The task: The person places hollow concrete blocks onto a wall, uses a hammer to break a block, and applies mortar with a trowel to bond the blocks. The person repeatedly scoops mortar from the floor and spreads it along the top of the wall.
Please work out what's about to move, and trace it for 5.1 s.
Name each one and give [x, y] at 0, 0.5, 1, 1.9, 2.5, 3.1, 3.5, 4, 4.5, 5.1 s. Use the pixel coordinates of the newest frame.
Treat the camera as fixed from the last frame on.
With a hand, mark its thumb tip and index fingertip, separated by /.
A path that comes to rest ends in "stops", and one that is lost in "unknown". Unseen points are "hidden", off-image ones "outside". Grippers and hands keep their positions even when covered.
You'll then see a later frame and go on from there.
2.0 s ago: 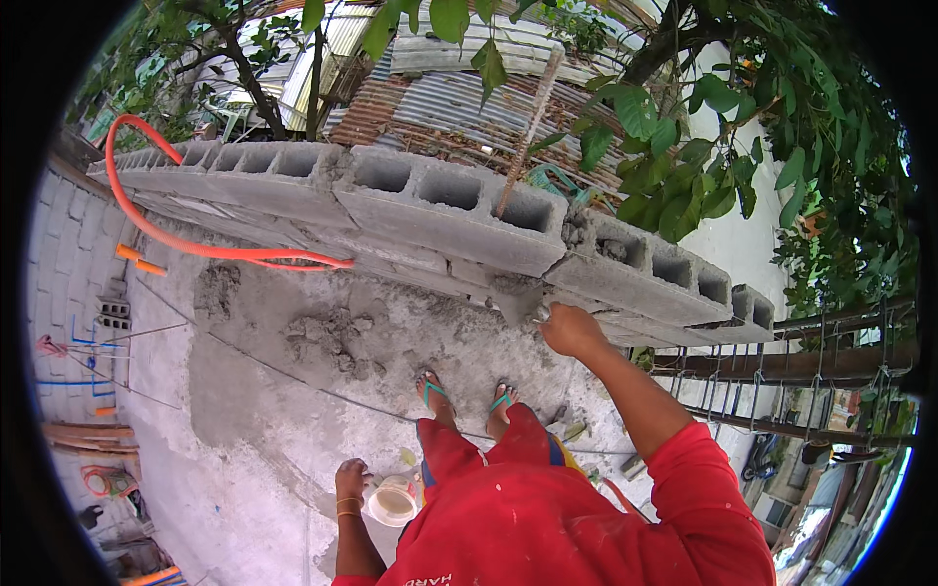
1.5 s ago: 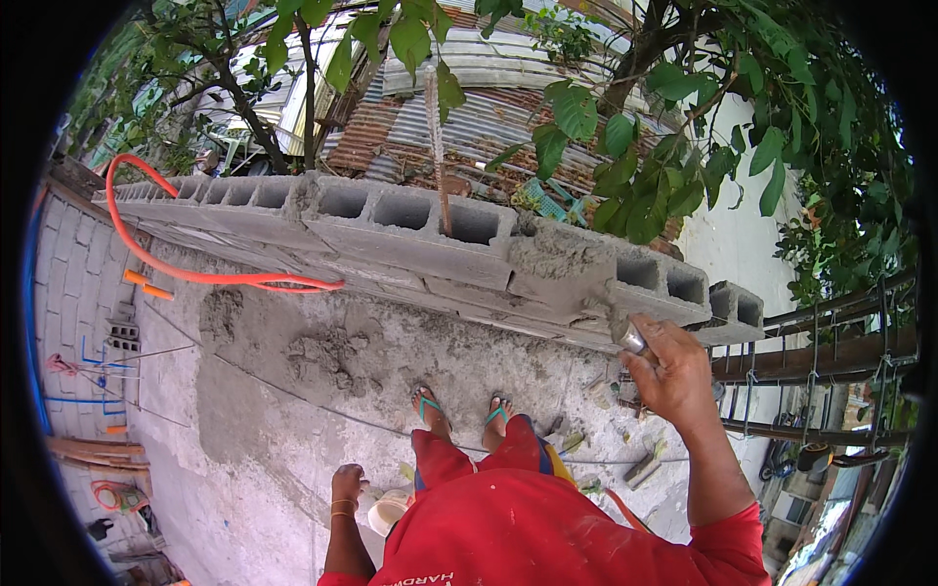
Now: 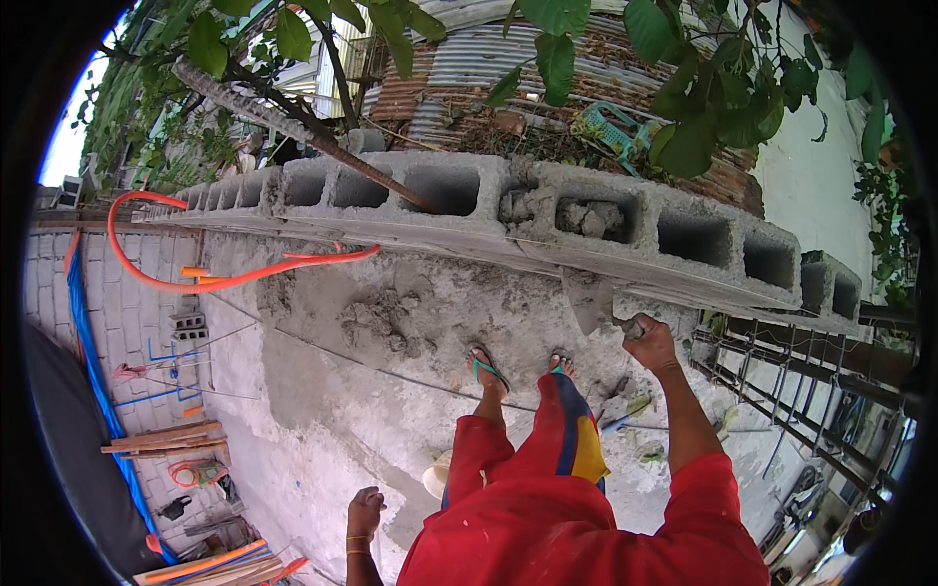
steel masonry trowel with wooden handle: [604, 314] [713, 316] [675, 275] [435, 309] [406, 324] [433, 333] [447, 347] [415, 337] stops
left hand: [379, 497]/[379, 492] [401, 448]/[400, 442] [398, 445]/[398, 440] [426, 407]/[428, 401] [415, 390]/[417, 384] [430, 397]/[434, 390] [431, 404]/[438, 398] [431, 408]/[436, 402] stops
right hand: [626, 339]/[632, 328] [749, 397]/[766, 355] [705, 348]/[713, 309] [434, 330]/[441, 316] [415, 338]/[414, 328] [428, 349]/[439, 341] [450, 369]/[451, 359] [413, 350]/[418, 345] [408, 347]/[422, 347] [405, 350]/[417, 342]

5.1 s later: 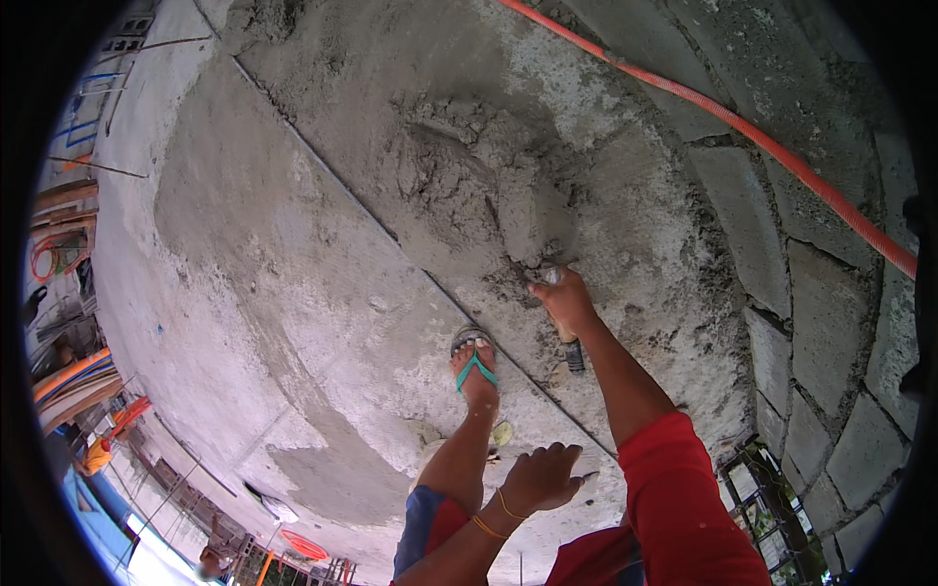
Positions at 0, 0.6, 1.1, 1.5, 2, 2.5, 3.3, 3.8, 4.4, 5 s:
steel masonry trowel with wooden handle: [548, 261] outside hidden hidden hidden hidden [659, 264] [574, 222] [586, 305] [541, 282]
left hand: [579, 482]/[572, 452] [527, 526]/[523, 506] outside/[753, 567] outside/[564, 579] outside/[653, 581] outside [593, 490]/[587, 464] [604, 477]/[596, 446] [601, 476]/[594, 450] [567, 478]/[559, 449]
right hand: [528, 286]/[547, 276] outside unknown

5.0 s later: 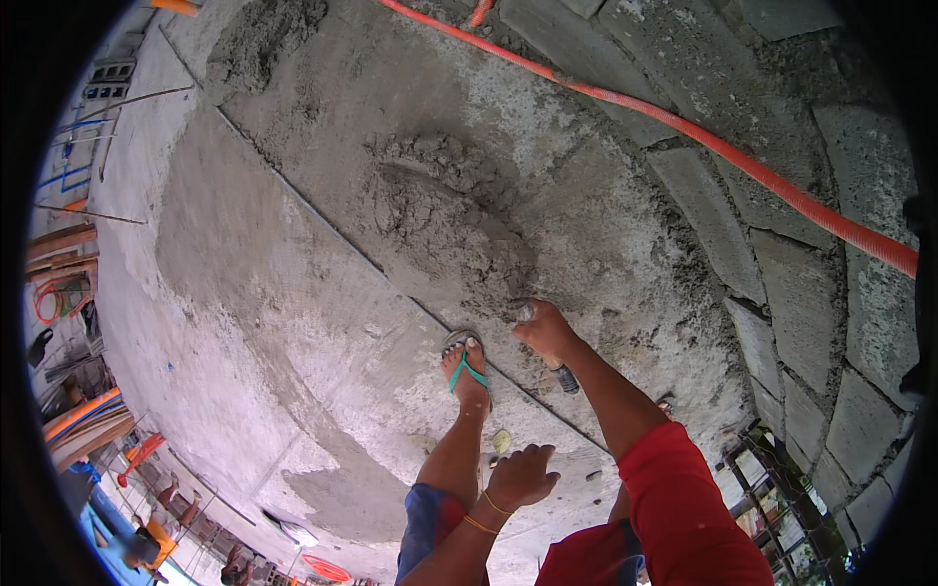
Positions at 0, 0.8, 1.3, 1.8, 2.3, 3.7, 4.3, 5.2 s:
steel masonry trowel with wooden handle: [516, 297] outside hidden hidden hidden hidden [712, 444] [495, 262]
left hand: [556, 476]/[547, 449] [541, 490]/[534, 469] [613, 571]/[607, 557] outside [670, 563]/[660, 547] [604, 577]/[594, 555] [597, 537]/[583, 514] [543, 495]/[541, 467]
right hand: [515, 331]/[521, 310] outside unknown

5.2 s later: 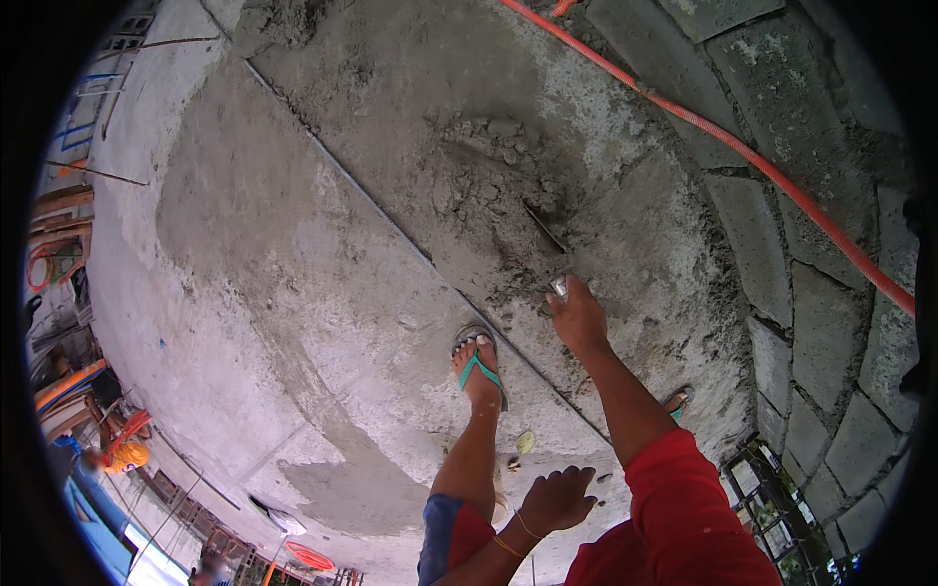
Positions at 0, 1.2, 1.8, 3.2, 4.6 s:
steel masonry trowel with wooden handle: [558, 264] [559, 310] [782, 580] hidden hidden
left hand: [592, 502]/[588, 474] [563, 485]/[554, 462] outside/[786, 569] [850, 517]/[843, 499] [854, 523]/[850, 503]
right hand: [547, 296]/[568, 287] [549, 353]/[562, 339] outside unknown

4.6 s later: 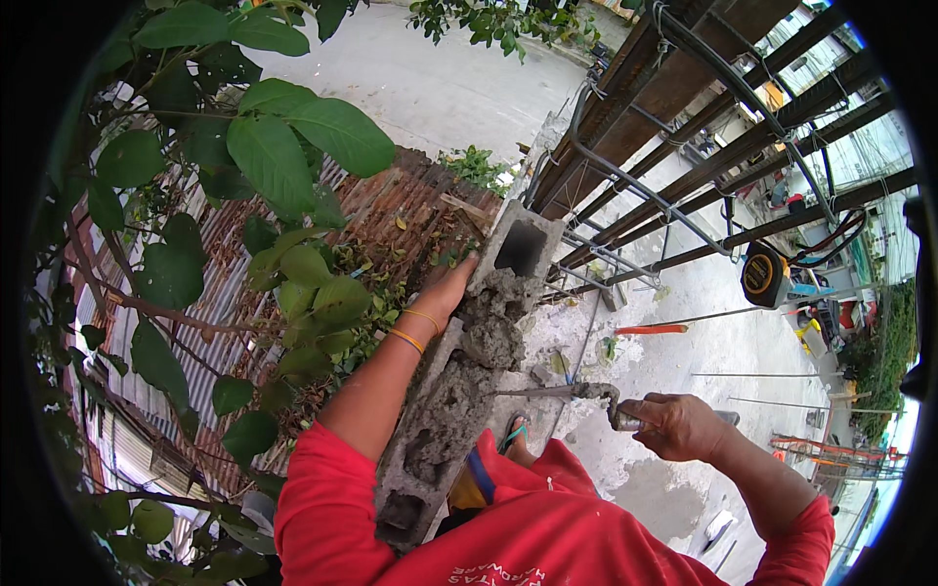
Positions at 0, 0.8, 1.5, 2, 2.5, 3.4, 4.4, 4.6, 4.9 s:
steel masonry trowel with wooden handle: [589, 394] [571, 361] [508, 463] [545, 405] [474, 481] [458, 568] [440, 544] [440, 539] [468, 531]
left hand: [472, 255]/[458, 257] [459, 267]/[453, 277] [418, 338]/[413, 341] [383, 396]/[369, 386] outside/[427, 583] outside [500, 567]/[499, 562] [507, 565]/[506, 558] [509, 569]/[507, 562]
right hand: [642, 437]/[626, 406] [593, 449]/[595, 401] [564, 512]/[550, 469] [552, 473]/[551, 431] [499, 532]/[490, 494] [495, 566]/[476, 557] [452, 542]/[443, 541] [458, 537]/[449, 535] [484, 535]/[477, 531]

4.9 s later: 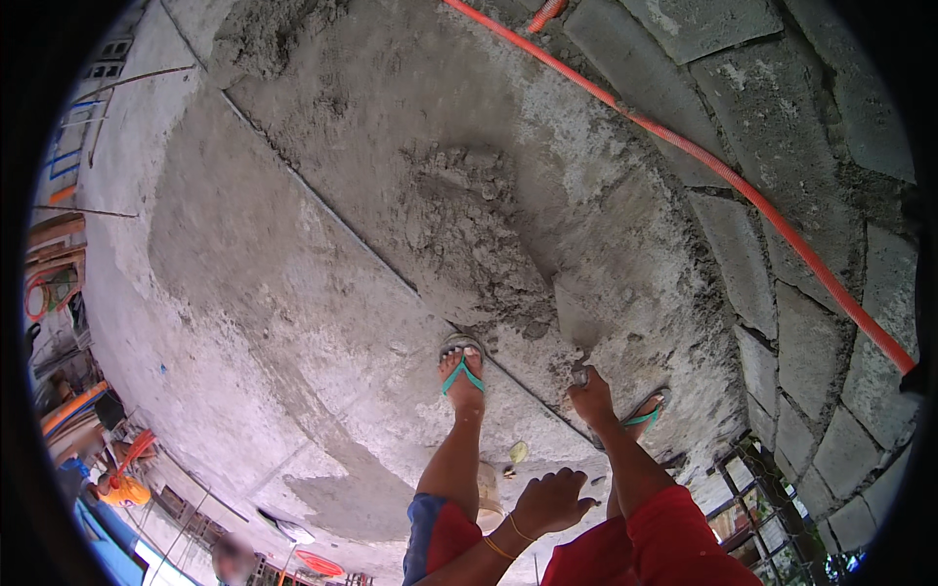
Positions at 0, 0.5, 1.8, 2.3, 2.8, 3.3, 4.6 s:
steel masonry trowel with wooden handle: [580, 349] [513, 290] outside hidden hidden hidden [753, 571]
left hand: [590, 504]/[579, 481] [573, 498]/[562, 470] unknown
right hand: [570, 383]/[577, 370] [513, 325]/[521, 320] outside unknown

